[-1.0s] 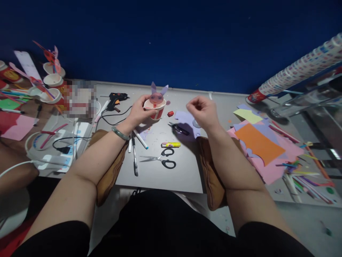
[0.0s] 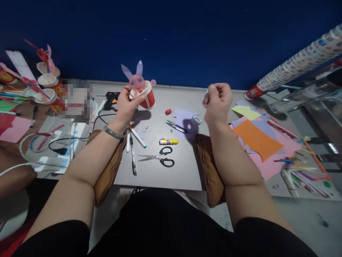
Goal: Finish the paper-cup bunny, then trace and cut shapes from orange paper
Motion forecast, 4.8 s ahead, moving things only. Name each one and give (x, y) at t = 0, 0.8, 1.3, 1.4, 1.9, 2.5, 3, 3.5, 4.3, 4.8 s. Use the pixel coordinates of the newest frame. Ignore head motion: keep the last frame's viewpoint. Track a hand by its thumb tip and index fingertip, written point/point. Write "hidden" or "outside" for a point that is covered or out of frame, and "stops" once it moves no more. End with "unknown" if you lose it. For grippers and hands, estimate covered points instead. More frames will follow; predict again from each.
red paper-cup bunny: (142, 91) (154, 109) (153, 108) (153, 108) (156, 104) stops
yellow glue stick: (169, 141) (169, 141) (169, 141) (169, 141) (169, 141) (169, 141) (169, 141) (169, 141) (166, 134) (182, 122)
small pink paper cutout: hidden hidden hidden hidden hidden hidden (173, 125) (168, 128) (161, 114) (162, 116)
left hand: (145, 95)/(139, 87) (155, 115)/(152, 101) unknown
right hand: (215, 79)/(208, 85) (165, 142)/(166, 138) (163, 138)/(164, 136) (164, 138)/(162, 138) (164, 134)/(165, 135) (164, 128)/(167, 130) (172, 129)/(172, 131) (171, 134)/(167, 137) (168, 136)/(169, 136) (177, 124)/(178, 119)

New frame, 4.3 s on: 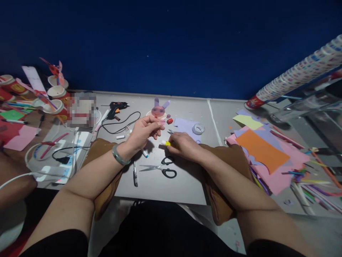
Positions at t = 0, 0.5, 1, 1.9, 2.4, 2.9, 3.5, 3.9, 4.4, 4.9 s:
yellow glue stick: (168, 143) (183, 133) (180, 137) (186, 135) (178, 139) (177, 139) (178, 140) (179, 136) (178, 136) (174, 139)
small pink paper cutout: (162, 124) (163, 126) (166, 131) (167, 131) (168, 133) (167, 132) (167, 133) (168, 130) stops
left hand: (166, 123)/(158, 124) (166, 125)/(162, 127) (170, 133)/(166, 131) (170, 130)/(164, 122) (170, 134)/(168, 126) (169, 132)/(166, 124) stops
right hand: (169, 146)/(171, 146) (178, 134)/(179, 130) (174, 138)/(174, 133) (178, 134)/(181, 131) (172, 137)/(173, 136) (172, 137)/(173, 136) (173, 137)/(174, 136) (174, 134)/(176, 133) (173, 134)/(174, 133) (170, 137)/(170, 136)

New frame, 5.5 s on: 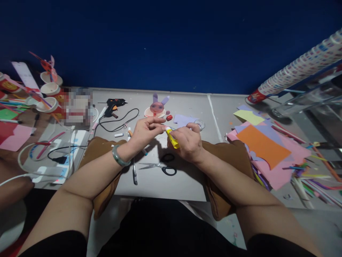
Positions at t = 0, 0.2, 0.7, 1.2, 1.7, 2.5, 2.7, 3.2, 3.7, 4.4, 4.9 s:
yellow glue stick: (173, 138) (174, 136) (174, 138) (174, 137) (174, 136) (180, 134) (175, 135) (175, 134) (178, 132) (175, 134) (177, 131)
right hand: (169, 136)/(168, 134) (171, 134)/(171, 133) (168, 136)/(169, 135) (170, 136)/(169, 135) (170, 136)/(170, 134) (173, 132)/(174, 131) (171, 133)/(170, 133) (171, 133)/(171, 133) (173, 130)/(173, 130) (170, 132)/(170, 132) (172, 131)/(174, 130)

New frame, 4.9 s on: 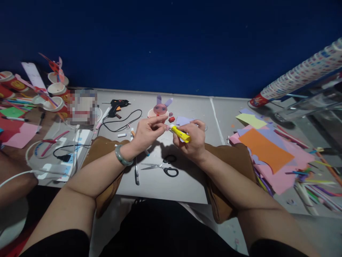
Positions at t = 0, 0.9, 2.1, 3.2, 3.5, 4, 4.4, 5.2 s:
yellow glue stick: (180, 133) (181, 135) (180, 134) (175, 137) (175, 140) (177, 137) (179, 135) (180, 132)
right hand: (176, 132)/(177, 131) (175, 133)/(177, 134) (176, 132)/(176, 133) (172, 136)/(172, 136) (171, 137)/(172, 138) (173, 135)/(173, 135) (174, 133)/(174, 133) (175, 132)/(176, 131)

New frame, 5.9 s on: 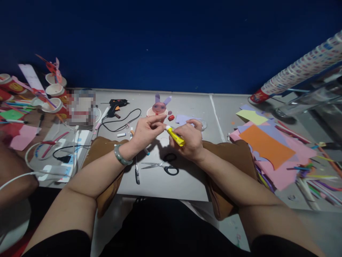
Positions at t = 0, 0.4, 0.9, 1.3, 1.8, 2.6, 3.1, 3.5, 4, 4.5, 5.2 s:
yellow glue stick: (175, 136) (172, 135) (169, 139) (163, 143) (160, 144) stops
small pink paper cutout: (166, 126) (161, 117) (155, 112) (146, 105) (151, 107) (153, 111) (156, 114) (158, 123) (157, 124) (148, 110) (144, 113)
left hand: (169, 126)/(168, 116) (164, 115)/(160, 111) (156, 109)/(152, 107) (146, 102)/(142, 99) (150, 107)/(147, 102) (153, 110)/(149, 105) (156, 113)/(155, 110) (158, 122)/(159, 115) (158, 124)/(162, 117) (149, 105)/(148, 107) (144, 118)/(145, 111)
right hand: (172, 135)/(172, 135) (169, 136)/(171, 135) (165, 143)/(165, 138) (160, 146)/(162, 142) (160, 147)/(158, 144) (162, 146)/(160, 144) (166, 152)/(162, 136) (164, 126)/(163, 127) (160, 125)/(158, 128) (158, 118)/(163, 119) (148, 111)/(153, 114)

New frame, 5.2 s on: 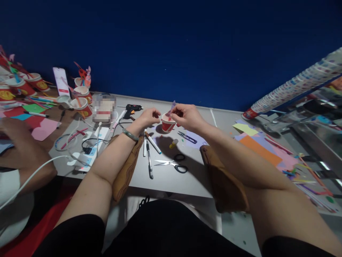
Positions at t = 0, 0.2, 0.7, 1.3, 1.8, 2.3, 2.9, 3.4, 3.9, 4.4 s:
red paper-cup bunny: (168, 121) (168, 121) (168, 121) (168, 121) (171, 121) (172, 119) (176, 118) stops
small pink paper cutout: (160, 117) (162, 117) (166, 115) stops
left hand: (159, 121)/(160, 116) (162, 114)/(162, 109) (169, 116)/(165, 112) (167, 114)/(164, 113) (165, 116)/(162, 116) (166, 114)/(162, 114) (168, 113)/(163, 113) (169, 114)/(162, 113) (171, 115)/(162, 114) (171, 114)/(161, 110)
right hand: (168, 115)/(171, 117) (169, 112)/(173, 115) (168, 115)/(173, 118) (184, 106)/(186, 103) (170, 126)/(186, 100) (168, 124)/(180, 101) (174, 119)/(182, 97) (176, 120)/(181, 98) stops

